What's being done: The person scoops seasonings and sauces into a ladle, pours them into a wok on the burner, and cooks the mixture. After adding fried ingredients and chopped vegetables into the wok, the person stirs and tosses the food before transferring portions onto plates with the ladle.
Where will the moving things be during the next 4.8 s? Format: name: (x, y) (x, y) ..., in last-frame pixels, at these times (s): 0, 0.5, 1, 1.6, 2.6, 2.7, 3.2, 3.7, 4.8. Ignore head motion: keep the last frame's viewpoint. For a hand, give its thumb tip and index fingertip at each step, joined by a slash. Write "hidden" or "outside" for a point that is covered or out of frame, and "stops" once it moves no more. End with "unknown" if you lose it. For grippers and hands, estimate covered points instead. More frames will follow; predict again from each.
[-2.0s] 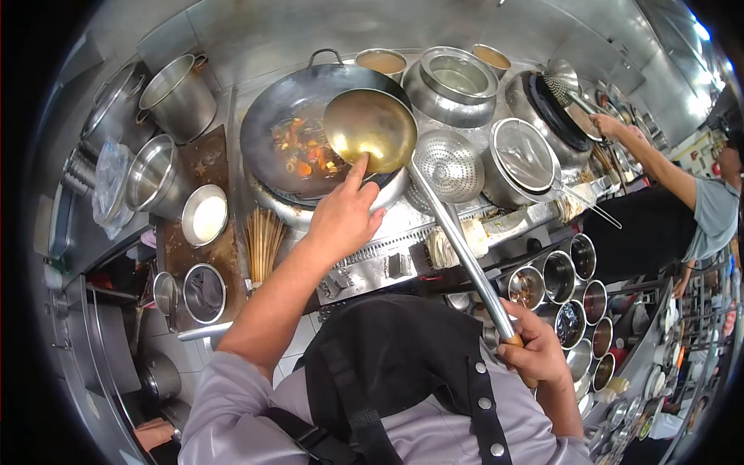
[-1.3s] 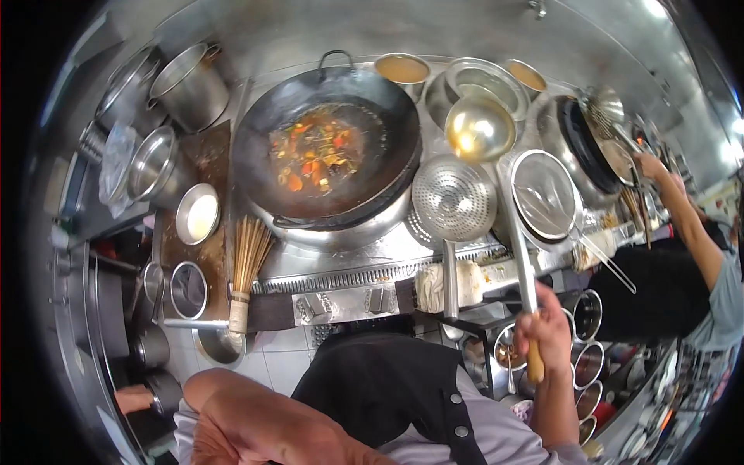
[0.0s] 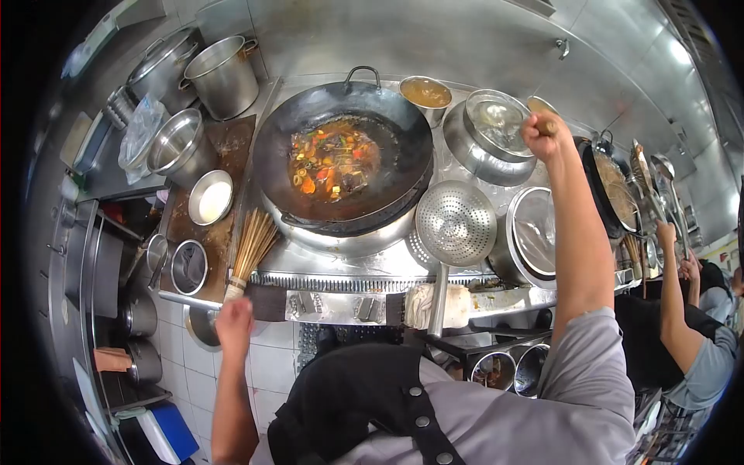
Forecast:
long steel ladle with wooden handle: (514, 123) (483, 242) (450, 286) stops
shallow steel bowl for fried food: hidden hidden outside outside outside outside outside (371, 408) (302, 84)
left hand: (250, 304)/(250, 304) (320, 230)/(317, 228) (325, 231)/(323, 215) outside outside outside outside (300, 403)/(292, 400) (276, 97)/(265, 104)
right hand: (533, 111)/(536, 114) (459, 344)/(482, 316) (397, 451)/(416, 447) outside unknown

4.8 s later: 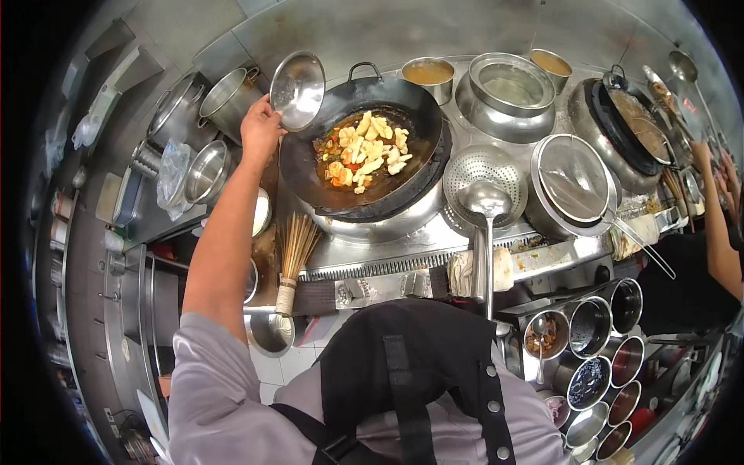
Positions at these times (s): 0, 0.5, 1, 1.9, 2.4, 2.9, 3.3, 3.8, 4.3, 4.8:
shallow steel bowl for fried food: (298, 91) (236, 110) (262, 163) outside outside outside outside outside hidden hidden
steel cup of chopped green vegetables: outside outside outside outside outside outside outside (514, 432) (556, 384) (552, 377)
left hand: (280, 108)/(273, 117) (230, 133)/(225, 142) (255, 185)/(251, 192) outside outside outside (421, 429)/(423, 422) (351, 406)/(352, 402) (278, 367)/(280, 361) (324, 342)/(324, 338)
right hand: (492, 367)/(496, 366) (491, 365)/(495, 365) (463, 421)/(466, 420) outside outside outside outside (494, 457)/(502, 460) (531, 394)/(532, 400) (535, 392)/(541, 395)

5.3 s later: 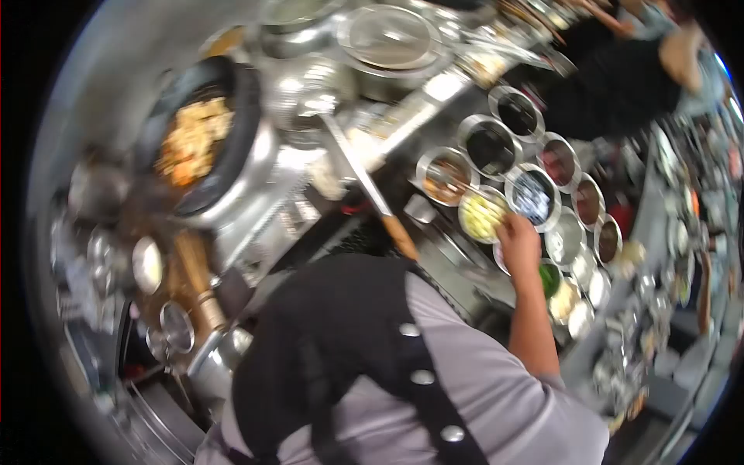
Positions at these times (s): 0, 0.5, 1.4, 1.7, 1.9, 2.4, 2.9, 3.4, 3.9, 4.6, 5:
long steel ladle with wooden handle: (346, 157) (346, 157) (346, 157) (346, 157) (346, 157) (346, 157) (346, 157) (346, 157) (340, 134) (280, 84) (226, 96)
dark grey cloth: (176, 325) (176, 325) (176, 325) (177, 321) (178, 318) (180, 315) (163, 329) (191, 273) (183, 219) (196, 206) (196, 206)
left hand: (290, 305)/(289, 302) (285, 300)/(283, 298) (231, 335)/(233, 328) (166, 324)/(157, 319) (178, 320)/(165, 315) (181, 318)/(162, 313) (146, 338)/(144, 322) (157, 276)/(165, 245) (155, 216)/(166, 200) (173, 195)/(176, 197) (172, 196)/(176, 199)
right hand: (499, 227)/(507, 217) (475, 218)/(486, 204) (492, 207)/(492, 205) (495, 203)/(494, 199) (520, 188)/(514, 186) (164, 99)/(174, 103) (303, 204)/(305, 191) (358, 195)/(353, 181) (381, 210)/(374, 191) (317, 205)/(313, 173) (276, 125)/(250, 103)

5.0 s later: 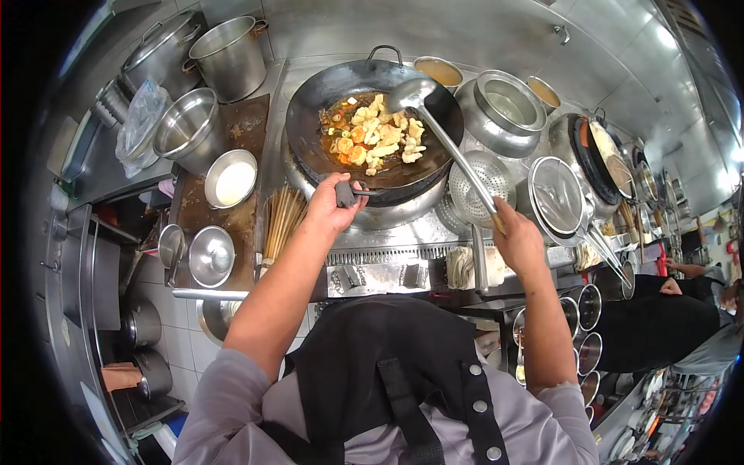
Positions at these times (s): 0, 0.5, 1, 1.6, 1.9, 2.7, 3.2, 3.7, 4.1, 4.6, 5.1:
long steel ladle with wooden handle: (442, 137) (447, 170) (427, 158) (424, 160) (440, 151) (461, 176) (459, 181) (468, 175) (449, 180) (456, 195) (455, 206)
right hand: (499, 227)/(499, 195) (519, 270)/(517, 235) (478, 261)/(481, 229) (474, 262)/(473, 232) (494, 265)/(492, 233) (502, 295)/(503, 264) (507, 301)/(511, 271) (532, 295)/(533, 264) (515, 278)/(513, 246) (545, 294)/(540, 263) (545, 288)/(541, 254)

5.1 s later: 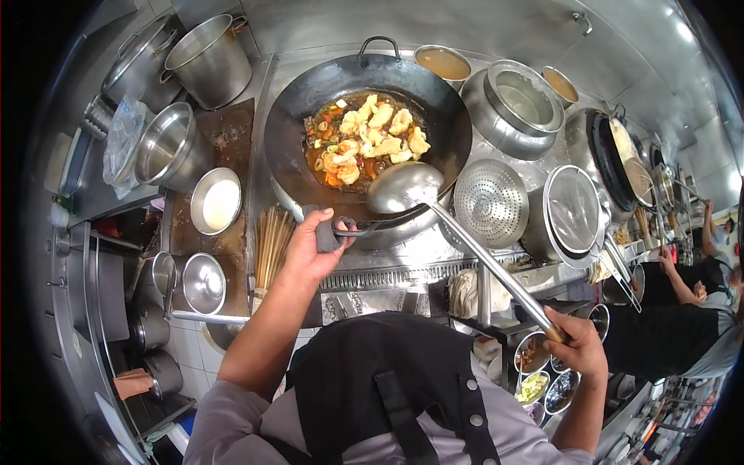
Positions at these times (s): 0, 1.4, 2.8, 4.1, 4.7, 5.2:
long steel ladle with wooden handle: (459, 232) (491, 183) (414, 258) (406, 235) (404, 229) (413, 217)
large black wok: (369, 139) (368, 140) (350, 189) (372, 151) (366, 153) (358, 164)
dark grey cloth: (329, 235) (329, 234) (317, 297) (337, 239) (337, 236) (349, 266)
left hand: (331, 209)/(327, 210) (331, 208)/(327, 208) (318, 270)/(315, 270) (338, 213)/(331, 213) (340, 210)/(336, 211) (345, 241)/(343, 243)
right hand: (549, 343)/(550, 307) (553, 340)/(559, 297) (498, 391)/(499, 353) (442, 311)/(442, 300) (479, 369)/(476, 337) (472, 347)/(475, 312)

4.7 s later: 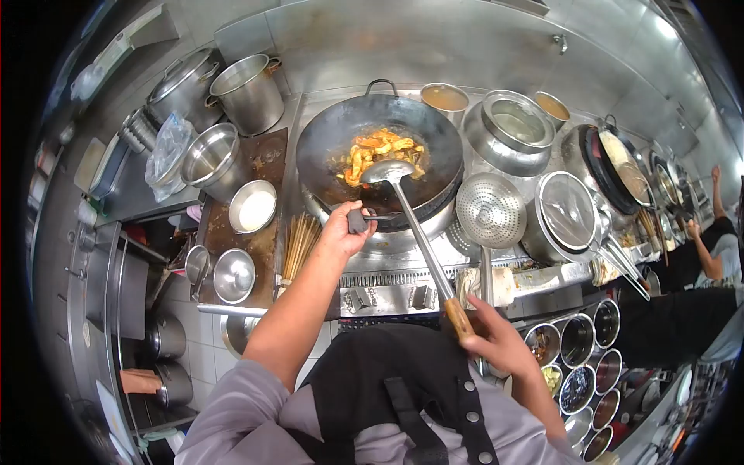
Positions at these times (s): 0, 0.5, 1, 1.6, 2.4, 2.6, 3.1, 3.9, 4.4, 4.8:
long steel ladle with wooden handle: (410, 217) (418, 211) (393, 212) (420, 211) (419, 240) (413, 201) (428, 228) (415, 232) (439, 213) (504, 255)
large black wok: (379, 157) (374, 163) (372, 164) (372, 174) (367, 171) (370, 173) (367, 161) (364, 172) stops
dark grey cloth: (357, 221) (365, 246) (362, 248) (360, 275) (348, 242) (358, 273) (358, 219) (348, 241) stops
left hand: (359, 199)/(356, 201) (363, 225)/(361, 226) (359, 226)/(359, 229) (360, 253)/(360, 255) (347, 219)/(345, 221) (359, 250)/(357, 252) (356, 197)/(355, 200) (351, 218)/(349, 222) stops
right hand: (474, 319)/(471, 295) (469, 305)/(471, 278) (444, 296)/(440, 271) (470, 306)/(472, 277) (493, 350)/(489, 315) (456, 299)/(460, 268) (453, 336)/(458, 316) (486, 340)/(483, 305) (443, 342)/(455, 320) (475, 351)/(496, 329)

